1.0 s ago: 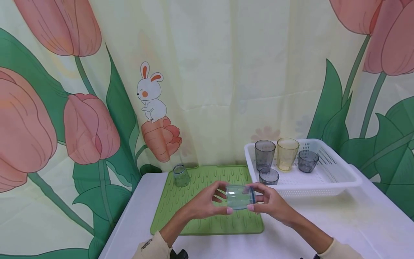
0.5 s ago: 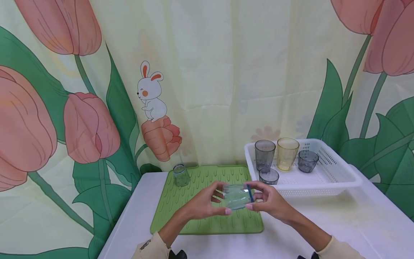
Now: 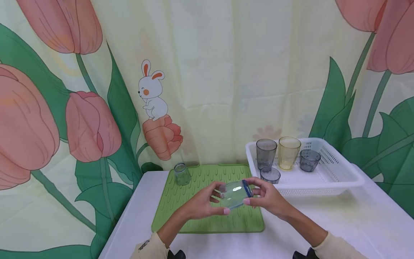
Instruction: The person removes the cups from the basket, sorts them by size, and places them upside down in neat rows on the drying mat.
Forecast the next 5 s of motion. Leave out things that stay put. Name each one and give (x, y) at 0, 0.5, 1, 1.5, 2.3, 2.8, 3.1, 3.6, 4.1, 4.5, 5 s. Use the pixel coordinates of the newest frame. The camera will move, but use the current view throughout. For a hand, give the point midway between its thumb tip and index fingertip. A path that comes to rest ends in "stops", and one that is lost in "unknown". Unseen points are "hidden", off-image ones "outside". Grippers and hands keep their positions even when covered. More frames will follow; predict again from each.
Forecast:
small pale blue transparent cup: (235, 194) (229, 189) (225, 185) (217, 180) (209, 174) (207, 171) stops
left hand: (230, 198) (218, 199) (202, 206) (187, 210) (176, 214) (172, 217) (172, 219) (171, 221) (171, 222) stops
right hand: (246, 193) (240, 186) (234, 182) (223, 177) (212, 169) (209, 165) (207, 166) (206, 167) (206, 167) (207, 166) (219, 165)

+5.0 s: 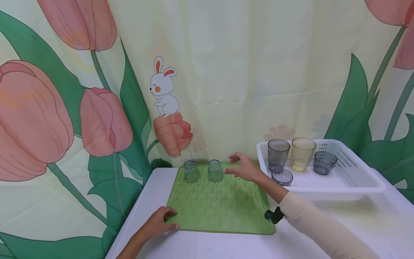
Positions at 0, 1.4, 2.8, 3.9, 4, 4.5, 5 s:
small smoky gray transparent cup: (282, 178) (282, 178) (282, 178) (283, 177) (284, 175) (286, 165) (278, 167)
left hand: (179, 221) (188, 214) (226, 191) (247, 183) (247, 182) (249, 180) (252, 175)
right hand: (229, 165) (285, 169) (287, 179) (287, 176) (288, 175) (290, 162) (283, 165)

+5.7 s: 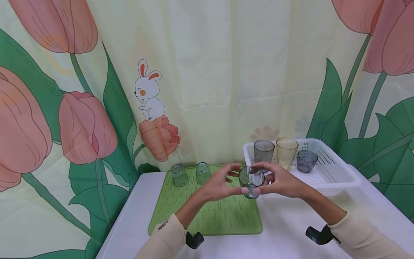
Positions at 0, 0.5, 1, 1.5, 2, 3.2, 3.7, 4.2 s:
small smoky gray transparent cup: (252, 181) (248, 187) (244, 191) (241, 189) (242, 191) (242, 193) (242, 195) (240, 196)
left hand: (247, 178) (249, 185) (248, 188) (244, 185) (244, 186) (238, 191) (237, 193) (235, 196)
right hand: (256, 180) (252, 186) (250, 189) (247, 196) (243, 202) (249, 201) (250, 199) (249, 198)

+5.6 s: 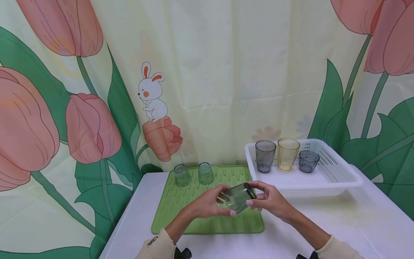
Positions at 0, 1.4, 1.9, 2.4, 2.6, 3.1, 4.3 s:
small smoky gray transparent cup: (239, 197) (234, 193) (229, 184) (228, 177) (228, 175) stops
left hand: (236, 202) (229, 202) (215, 205) (205, 213) (201, 215) (192, 218) (181, 222)
right hand: (250, 194) (241, 187) (236, 179) (234, 171) (234, 169) (231, 167) (230, 167)

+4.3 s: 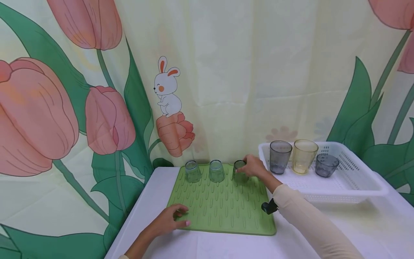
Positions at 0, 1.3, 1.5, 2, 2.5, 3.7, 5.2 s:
left hand: (191, 218) (190, 219) (190, 219) (190, 218) (193, 217) (200, 207) (223, 199)
right hand: (243, 167) (242, 168) (242, 168) (241, 165) (244, 164) (276, 170) (329, 158)

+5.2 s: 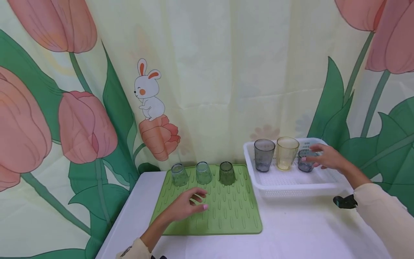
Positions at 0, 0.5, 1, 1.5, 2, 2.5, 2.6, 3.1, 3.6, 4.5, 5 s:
small blue-gray transparent cup: (307, 161) (307, 160) (307, 161) (306, 162) (305, 163) (306, 166) (305, 166) (305, 162) (302, 158) (273, 171) (260, 184)
left hand: (210, 201) (211, 201) (212, 202) (214, 202) (217, 202) (222, 201) (223, 201) (227, 199) (228, 197) (232, 191) (241, 187)

